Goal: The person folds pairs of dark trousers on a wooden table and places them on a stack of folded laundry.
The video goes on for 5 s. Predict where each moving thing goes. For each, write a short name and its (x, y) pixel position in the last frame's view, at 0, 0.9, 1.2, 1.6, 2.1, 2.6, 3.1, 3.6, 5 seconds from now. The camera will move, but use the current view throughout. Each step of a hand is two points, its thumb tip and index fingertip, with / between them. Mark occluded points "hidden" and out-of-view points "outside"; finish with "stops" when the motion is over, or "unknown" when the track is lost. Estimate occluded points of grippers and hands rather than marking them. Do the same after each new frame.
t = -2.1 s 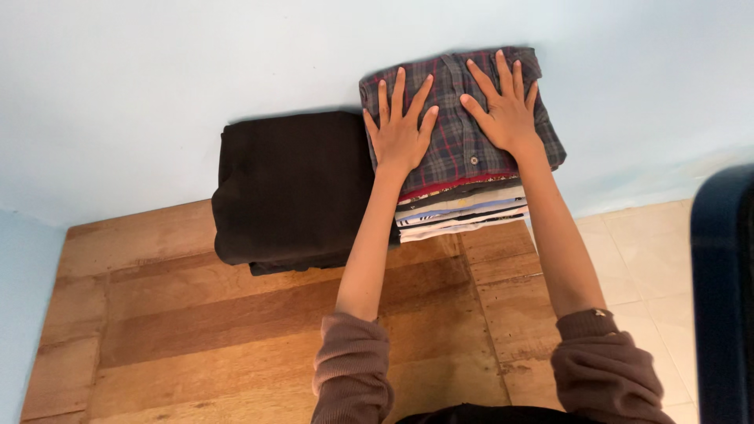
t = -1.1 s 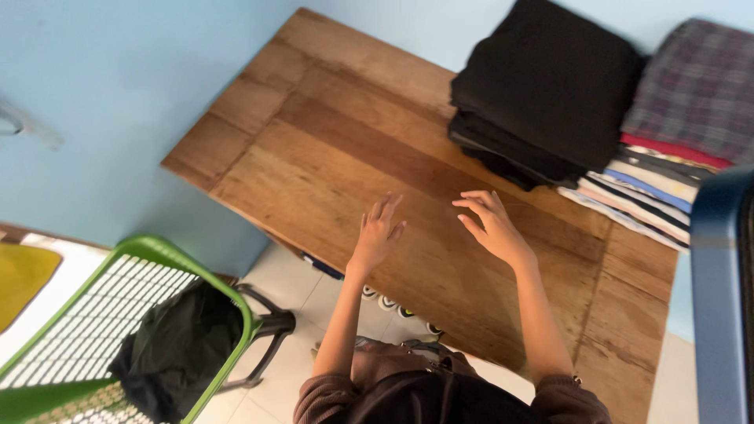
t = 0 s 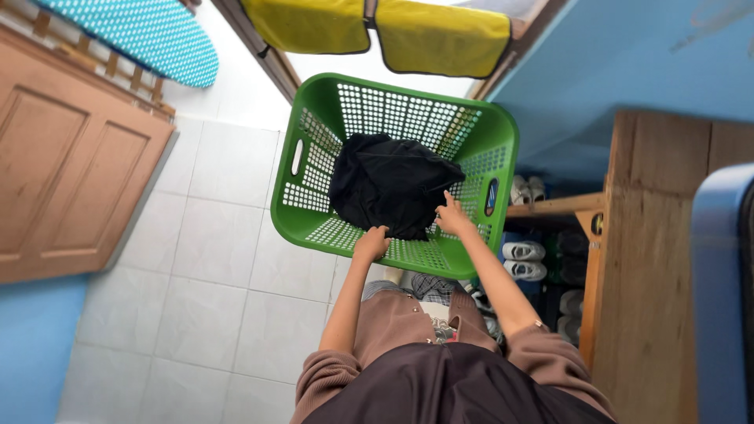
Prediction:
dark cropped trousers: (403, 184) (406, 180) (399, 165) (340, 113) (363, 109) (437, 148) (671, 196) (734, 368) (645, 296)
left hand: (391, 238)/(387, 226) (405, 231)/(399, 208) (399, 159)/(391, 141) (298, 92)/(303, 78) (364, 113)/(374, 84) (379, 155)/(382, 126) (544, 83)/(557, 77) (615, 316)/(613, 314) (632, 227)/(651, 209)
right hand: (434, 220)/(433, 211) (430, 196)/(418, 200) (415, 126)/(397, 130) (419, 134)/(428, 108) (358, 161)/(365, 149) (503, 125)/(491, 154) outside/(741, 241) (683, 399)/(690, 396) (613, 349)/(608, 351)

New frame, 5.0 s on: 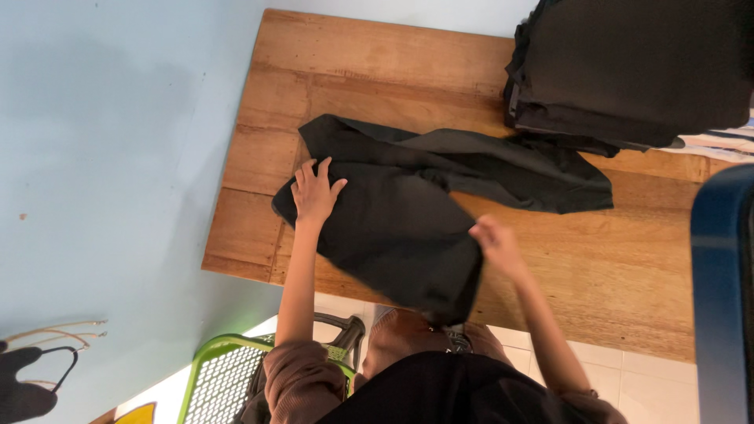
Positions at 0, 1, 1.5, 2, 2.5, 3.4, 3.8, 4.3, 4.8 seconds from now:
dark cropped trousers: (418, 200) (466, 223) (449, 220) (454, 224) (450, 224) (449, 219) (453, 223) (450, 227) (448, 231)
left hand: (345, 182)/(327, 160) (339, 172)/(317, 156) (328, 153)/(280, 125) (323, 170)/(300, 129) (412, 155)/(413, 128) (324, 143)/(308, 131) (421, 227)/(422, 209) (451, 249)/(456, 226) (437, 278)/(450, 266)
right hand: (472, 229)/(474, 229) (554, 233)/(558, 209) (554, 196)/(581, 176) (613, 226)/(641, 211) (501, 178)/(506, 149) (596, 178)/(624, 178) (501, 243)/(505, 211) (503, 257)/(498, 218) (505, 282)/(499, 262)

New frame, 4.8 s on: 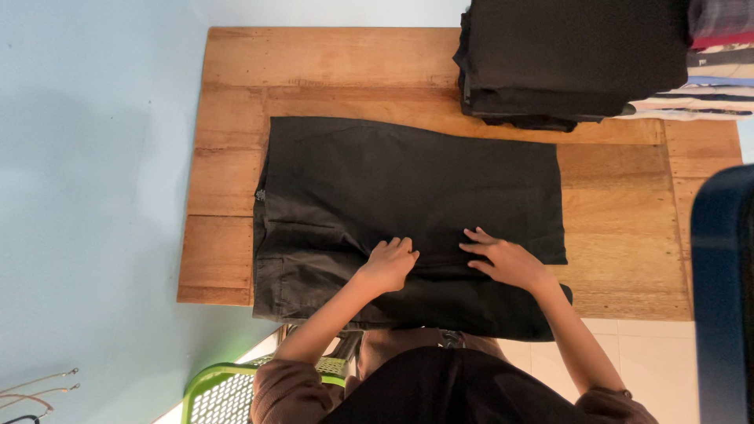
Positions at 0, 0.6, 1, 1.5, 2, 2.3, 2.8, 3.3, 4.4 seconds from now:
dark cropped trousers: (410, 224) (406, 226) (399, 231) (392, 220) (397, 210) (399, 208) (401, 200) (401, 203) (417, 211)
left hand: (405, 271)/(417, 258) (353, 168)/(344, 141) (320, 166)/(318, 127) (361, 251)/(357, 237) (375, 276)/(366, 261) (381, 263)/(372, 242) (345, 253)/(350, 243) (299, 225)/(301, 225) (290, 170)/(283, 162)
right hand: (470, 265)/(462, 247) (487, 168)/(493, 142) (492, 164)/(498, 154) (396, 288)/(400, 273) (395, 279)/(400, 265) (401, 244)/(405, 239) (403, 259)/(399, 240) (508, 254)/(490, 245) (554, 197)/(560, 190)

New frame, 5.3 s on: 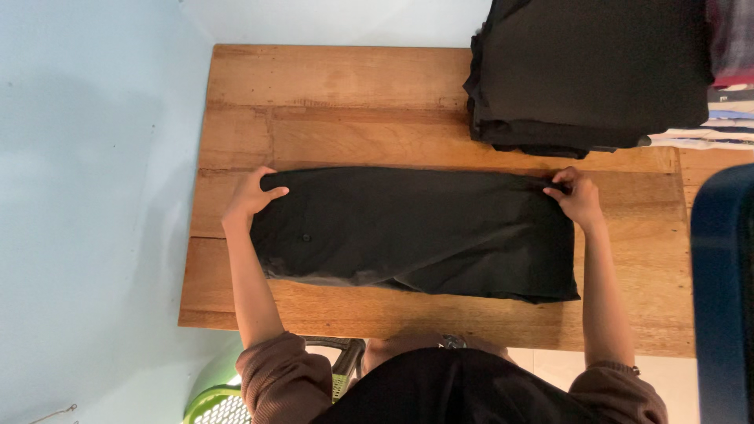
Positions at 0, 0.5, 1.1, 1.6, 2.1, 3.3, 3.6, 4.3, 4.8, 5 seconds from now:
dark cropped trousers: (418, 231) (417, 195) (412, 203) (415, 201) (410, 195) (410, 183) (419, 186) (373, 194) stops
left hand: (286, 191)/(273, 173) (356, 206)/(357, 168) (350, 240)/(364, 203) (397, 254)/(389, 225) (395, 241)/(395, 213) (299, 154)/(285, 130) (296, 166)/(271, 159) (416, 241)/(411, 204) (430, 271)/(437, 243) (424, 270)/(438, 253)
right hand: (546, 189)/(557, 179) (491, 198)/(507, 181) (424, 250)/(426, 242) (433, 233)/(430, 220) (383, 156)/(378, 134) (372, 243)/(353, 225) (386, 254)/(369, 231) (476, 197)/(490, 174) (493, 218)/(490, 194) (421, 214)/(412, 188)

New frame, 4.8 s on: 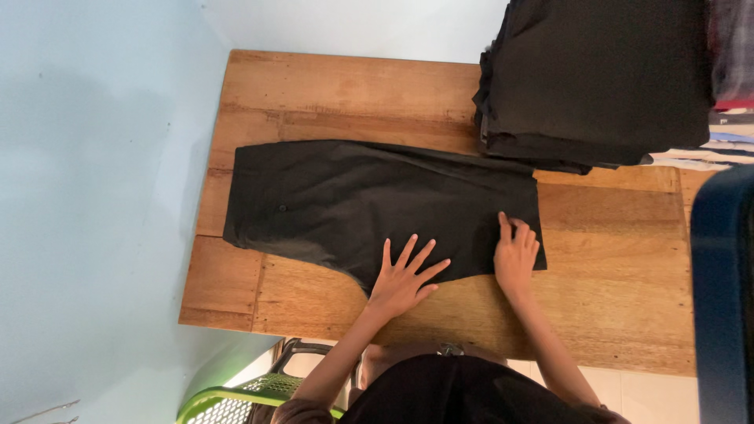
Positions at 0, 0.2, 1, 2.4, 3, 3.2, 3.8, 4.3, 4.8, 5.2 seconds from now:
dark cropped trousers: (386, 210) (387, 211) (390, 235) (393, 225) (391, 224) (390, 226) (454, 239) (452, 243) (448, 241) (416, 236)
left hand: (440, 289)/(449, 260) (434, 287)/(448, 270) (378, 321)/(409, 301) (382, 259)/(367, 253) (275, 234)/(220, 240) (273, 232)/(221, 237) (418, 286)/(421, 263) (424, 303)/(428, 270) (362, 251)/(348, 228) (353, 251)/(344, 214)
right hand: (504, 237)/(502, 213) (433, 230)/(425, 204) (487, 216)/(501, 189) (415, 281)/(425, 262) (364, 282)/(357, 255) (370, 290)/(363, 263) (420, 325)/(414, 298) (371, 234)/(359, 206) (418, 264)/(432, 222) (391, 256)/(397, 220)

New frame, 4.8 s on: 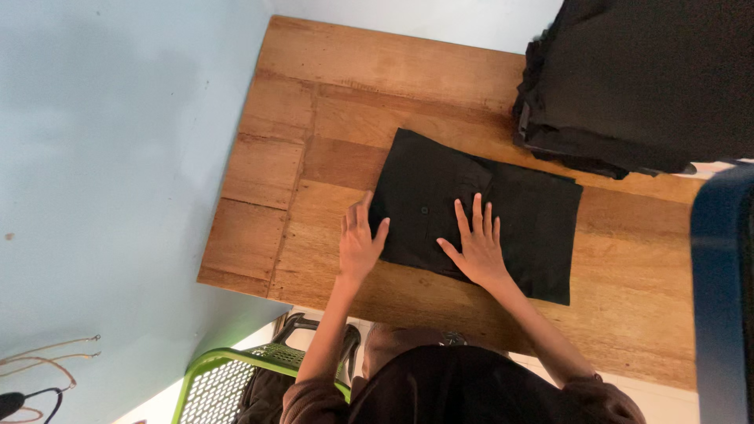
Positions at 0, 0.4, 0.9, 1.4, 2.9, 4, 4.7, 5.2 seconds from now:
dark cropped trousers: (474, 218) (441, 209) (508, 217) (505, 215) (457, 209) outside outside outside
left hand: (385, 221)/(373, 197) (379, 217)/(372, 180) (552, 295)/(565, 244) (525, 266)/(532, 234) (409, 197)/(406, 180) outside outside outside
right hand: (439, 239)/(458, 198) (413, 228)/(423, 193) (593, 207)/(567, 200) (553, 204)/(564, 187) (504, 211)/(524, 180) outside outside outside

